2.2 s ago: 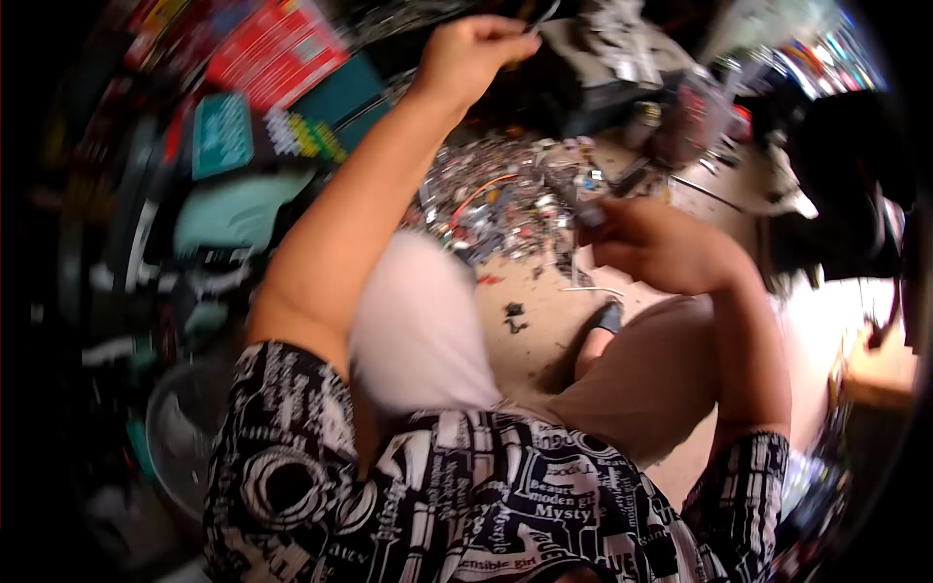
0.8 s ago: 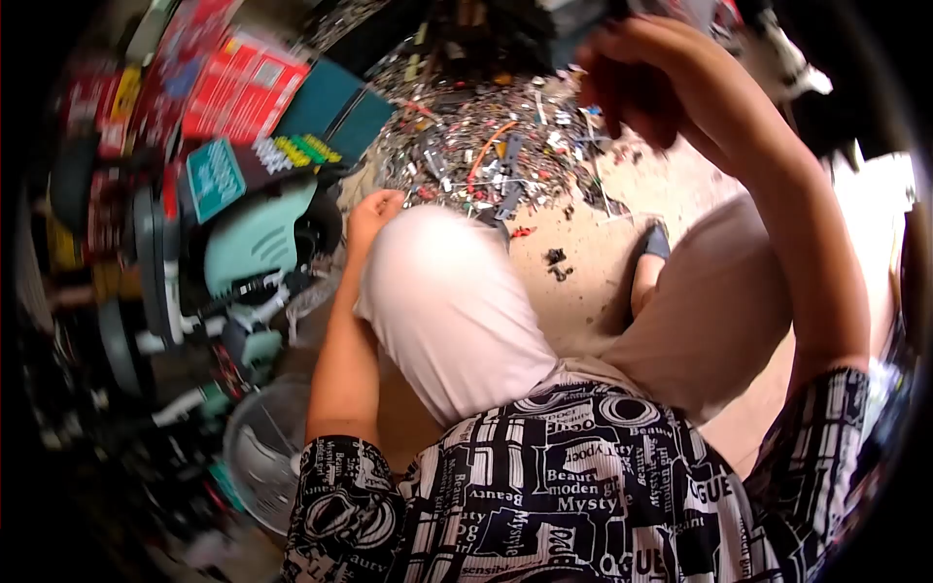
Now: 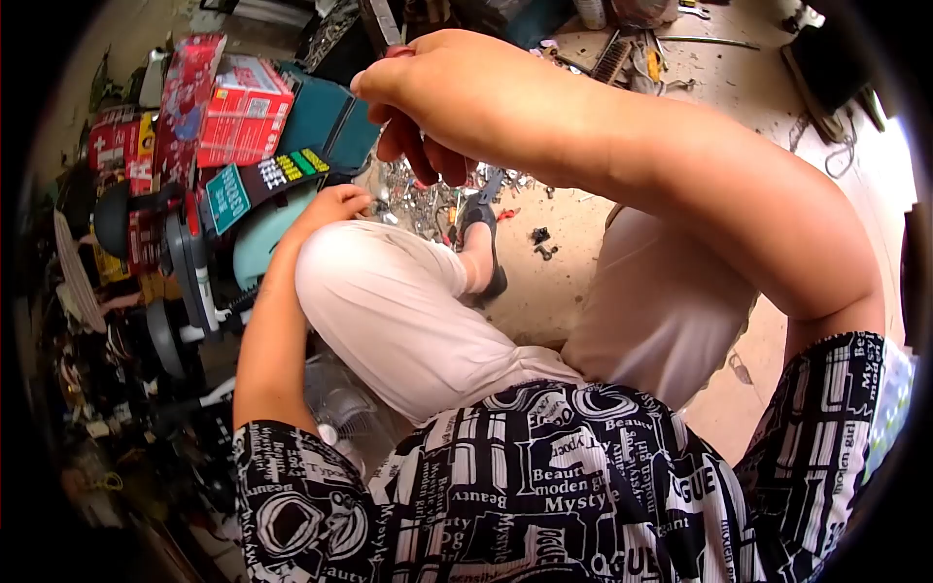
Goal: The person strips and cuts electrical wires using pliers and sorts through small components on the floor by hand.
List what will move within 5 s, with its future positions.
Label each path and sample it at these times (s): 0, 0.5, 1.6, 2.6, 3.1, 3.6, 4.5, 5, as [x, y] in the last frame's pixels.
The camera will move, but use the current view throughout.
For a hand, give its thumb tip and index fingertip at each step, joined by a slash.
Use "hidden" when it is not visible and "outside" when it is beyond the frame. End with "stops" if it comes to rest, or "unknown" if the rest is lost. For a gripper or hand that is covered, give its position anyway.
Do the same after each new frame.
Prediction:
red-handled cutting pliers: [388, 35] [435, 58] [515, 52] outside outside outside outside outside
short black cable with red connector: hidden hidden hidden [372, 29] outside outside [426, 19] outside
left hand: [366, 199]/[367, 202] [365, 156]/[363, 158] [450, 209]/[448, 209] [363, 43]/[370, 40] [356, 11]/[383, 8] [380, 1]/outside [422, 45]/[432, 32] [368, 7]/[363, 6]
right hand: [364, 95]/[401, 136] [414, 89]/[449, 112] [521, 70]/[548, 68] [374, 7]/[393, 26] outside outside [426, 6]/[450, 25] outside/[412, 3]

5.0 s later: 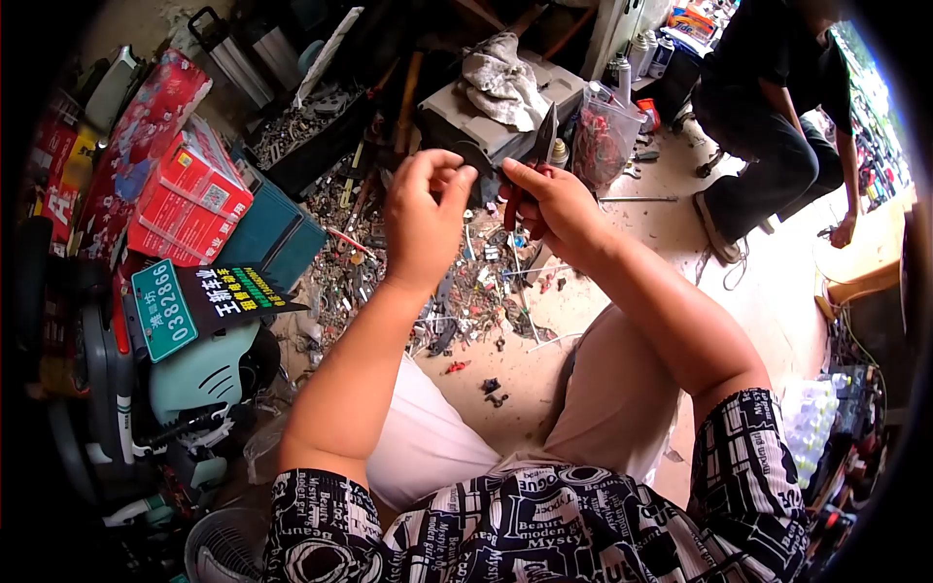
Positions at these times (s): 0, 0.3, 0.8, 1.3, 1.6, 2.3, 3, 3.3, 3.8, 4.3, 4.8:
red-handled cutting pliers: [538, 163] [509, 175] [497, 204] [496, 202] [495, 201] [497, 203] [486, 209] [487, 213] [478, 223] [480, 199] hidden
short black cable with red connector: [475, 157] [422, 144] [462, 143] [483, 144] [488, 144] [492, 147] [486, 147] [503, 164] [484, 164] hidden hidden
left hand: [467, 174]/[456, 167] [458, 172]/[464, 169] [447, 186]/[448, 167] [470, 198]/[464, 188] [475, 199]/[471, 194] [479, 203]/[473, 198] [472, 208]/[468, 201] [472, 212]/[466, 207] [470, 192]/[468, 209] [457, 178]/[451, 197] [465, 187]/[445, 195]
right hand: [510, 162]/[510, 191] [489, 178]/[485, 214] [502, 239]/[486, 227] [499, 240]/[485, 235] [499, 241]/[489, 240] [497, 240]/[493, 245] [491, 246]/[495, 251] [497, 248]/[507, 252] [494, 251]/[506, 247] [478, 241]/[474, 228] [481, 224]/[483, 225]

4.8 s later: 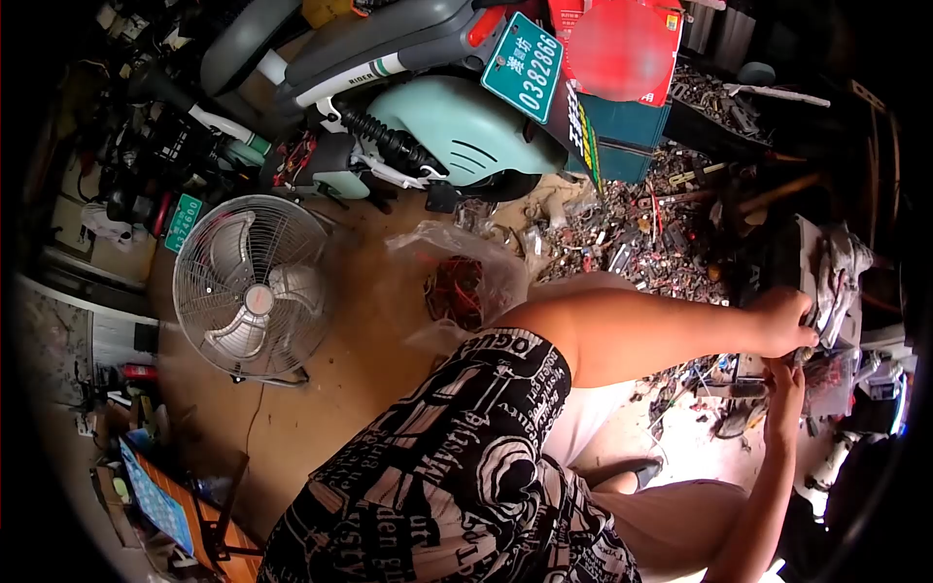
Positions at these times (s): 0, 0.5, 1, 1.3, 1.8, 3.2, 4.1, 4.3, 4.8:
red-handled cutting pliers: hidden hidden hidden hidden hidden [812, 363] [809, 347] [795, 385] [803, 350]
short black cable with red connector: hidden hidden hidden [817, 285] [841, 280] [840, 335] [852, 312] [817, 347] [851, 310]
left hand: [810, 340]/[794, 324] [822, 351]/[804, 319] [814, 325]/[803, 308] [797, 312]/[785, 307] [812, 308]/[797, 307] [805, 350]/[822, 333] [819, 305]/[802, 341] [811, 360]/[784, 380] [804, 351]/[795, 340]
right hand: [777, 360]/[774, 360] [800, 355]/[788, 351] [790, 332]/[780, 331] [779, 325]/[773, 334] [794, 326]/[785, 329] [790, 374]/[792, 396] [795, 373]/[794, 379] [798, 395]/[812, 390] [788, 360]/[784, 378]

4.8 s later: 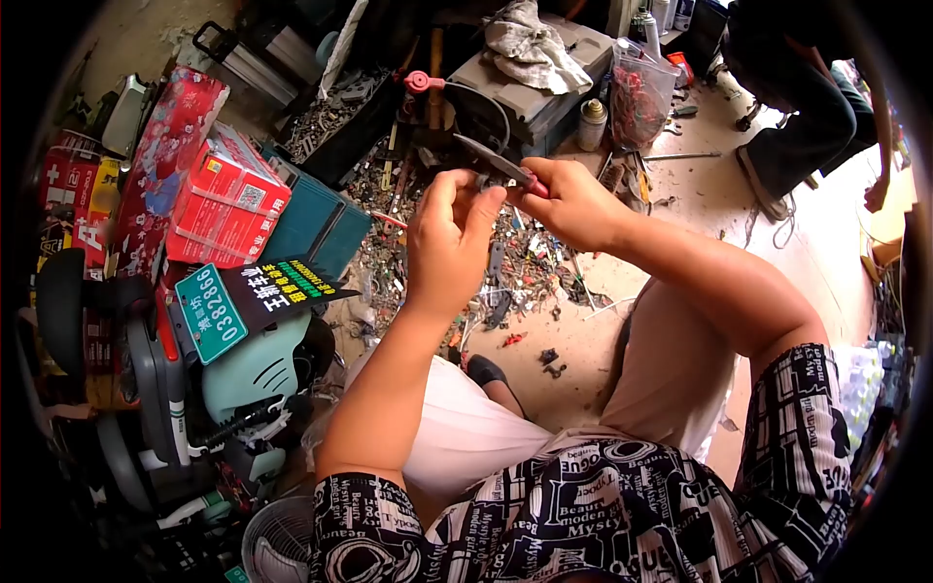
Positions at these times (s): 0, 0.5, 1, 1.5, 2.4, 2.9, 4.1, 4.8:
red-handled cutting pliers: [513, 171] [507, 177] [545, 229] [505, 172] [582, 214] [563, 150] [566, 138] [583, 149]
short black cable with red connector: [480, 95] [478, 92] [516, 270] [487, 102] [491, 110] [494, 115] [507, 113] [544, 109]
left hand: [492, 189]/[483, 191] [450, 164]/[478, 194] [513, 223]/[505, 282] [482, 162]/[472, 175] [539, 218]/[545, 267] [514, 186]/[500, 180] [499, 157]/[514, 176] [540, 163]/[545, 197]
right hand: [511, 199]/[538, 204] [513, 206]/[532, 209] [556, 213]/[549, 194] [500, 212]/[526, 223] [557, 233]/[549, 184] [560, 174]/[560, 178] [573, 156]/[562, 138] [582, 165]/[564, 148]

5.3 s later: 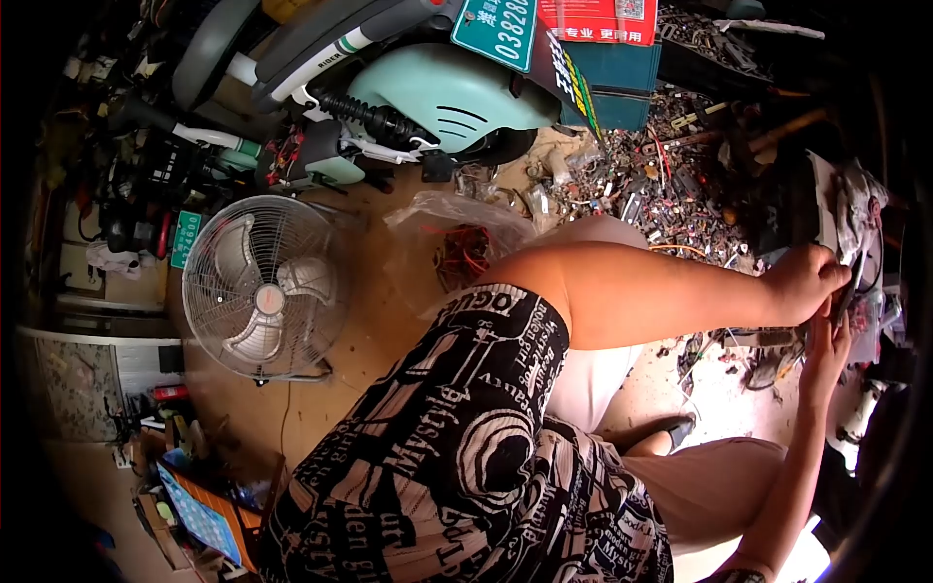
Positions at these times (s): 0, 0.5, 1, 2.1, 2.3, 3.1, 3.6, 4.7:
red-handled cutting pliers: [841, 299] [838, 308] [844, 316] [813, 300] [794, 305] [811, 294] [818, 288] [820, 295]
short black cable with red connector: [876, 259] [879, 246] [877, 277] [851, 250] [840, 264] [845, 242] [858, 281] [862, 288]
left hand: [842, 278]/[830, 292] [842, 248]/[831, 277] [786, 287]/[772, 273] [842, 226]/[846, 204] [847, 220]/[847, 222] [831, 210]/[835, 204] [836, 267]/[845, 260] [831, 279]/[841, 280]
right hand: [828, 306]/[825, 289] [816, 316]/[811, 320] [828, 317]/[823, 335] [799, 318]/[795, 339] [780, 327]/[772, 340] [791, 324]/[776, 326] [801, 304]/[785, 289] [800, 319]/[789, 303]

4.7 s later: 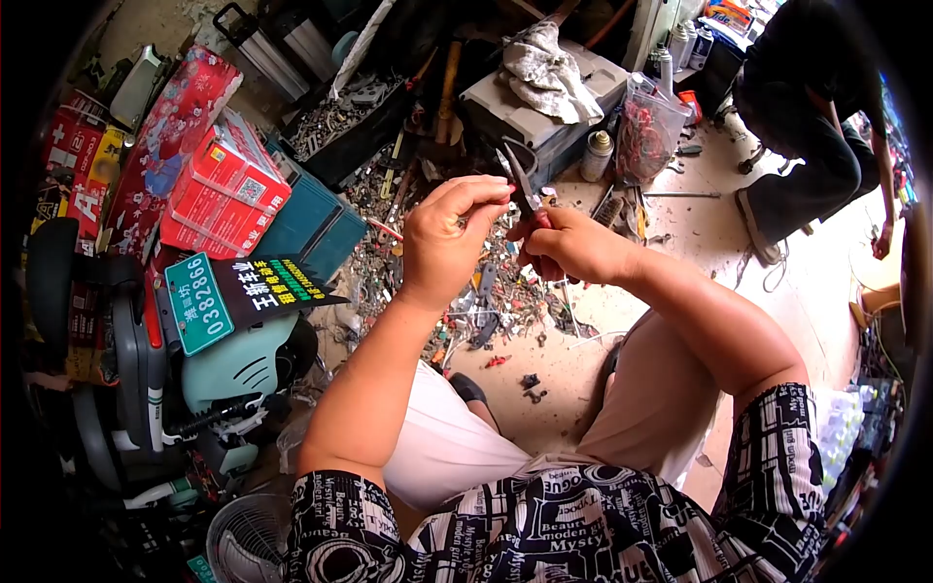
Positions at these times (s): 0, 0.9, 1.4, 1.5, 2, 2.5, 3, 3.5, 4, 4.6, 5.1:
red-handled cutting pliers: [531, 204] [535, 202] [544, 251] [545, 253] [528, 196] [544, 232] [527, 187] [522, 210] [560, 272] [519, 201] [523, 198]
short black cable with red connector: [535, 157] [539, 154] [556, 177] [555, 179] [522, 150] [562, 163] [519, 151] [519, 170] [602, 221] [514, 159] [524, 158]
left hand: [499, 202]/[505, 191] [507, 196]/[502, 212] [508, 243]/[489, 286] [516, 249]/[499, 295] [500, 190]/[489, 201] [511, 222]/[499, 273] [498, 199]/[486, 202] [469, 193]/[490, 234] [523, 257]/[510, 313] [505, 206]/[482, 199] [506, 190]/[491, 183]
right hand: [532, 246]/[515, 246] [536, 243]/[550, 242] [561, 252]/[562, 230] [561, 256]/[566, 235] [526, 243]/[538, 247] [562, 233]/[558, 211] [517, 223]/[532, 227] [523, 249]/[537, 246] [567, 259]/[559, 234] [510, 244]/[526, 249] [515, 238]/[542, 240]

